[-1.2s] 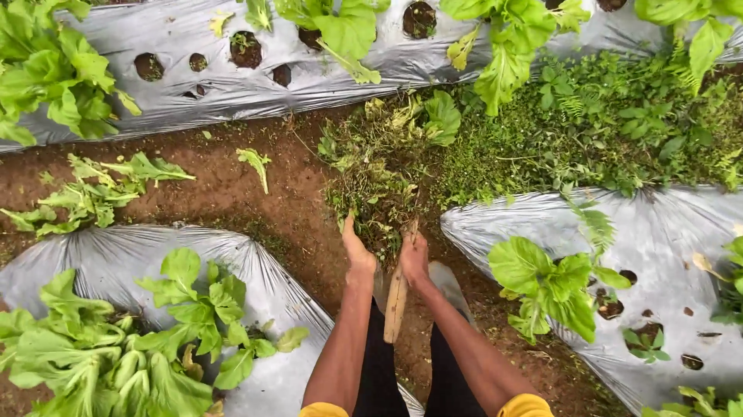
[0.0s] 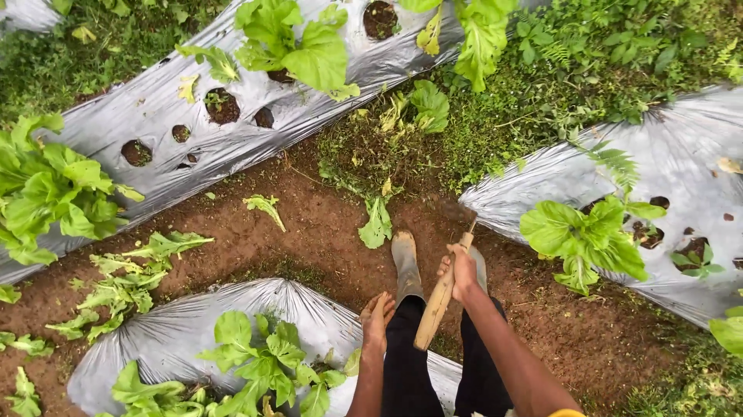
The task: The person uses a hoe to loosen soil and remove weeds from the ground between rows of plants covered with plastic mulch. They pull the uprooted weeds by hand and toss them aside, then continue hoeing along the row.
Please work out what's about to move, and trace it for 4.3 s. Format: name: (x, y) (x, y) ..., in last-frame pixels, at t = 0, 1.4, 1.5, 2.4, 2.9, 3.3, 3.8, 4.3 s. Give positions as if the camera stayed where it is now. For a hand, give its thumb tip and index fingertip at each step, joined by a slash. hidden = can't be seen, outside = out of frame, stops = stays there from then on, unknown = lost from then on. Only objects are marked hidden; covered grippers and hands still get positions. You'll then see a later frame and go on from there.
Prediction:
hoe with wooden handle: (447, 285) (502, 360) (494, 353) (477, 323) (487, 282) (481, 258) (497, 273) (486, 265)
left hand: (384, 295)/(385, 294) (498, 229)/(507, 215) (519, 237)/(526, 220) (491, 248)/(483, 229) (416, 214)/(413, 203) (390, 206)/(390, 203) (359, 156)/(330, 162) (438, 205)/(434, 203)
right hand: (449, 247)/(449, 248) (527, 317)/(527, 328) (508, 308)/(508, 320) (480, 299)/(481, 300) (466, 257)/(470, 262) (460, 235)/(468, 242) (479, 239)/(480, 247) (472, 247)/(472, 250)

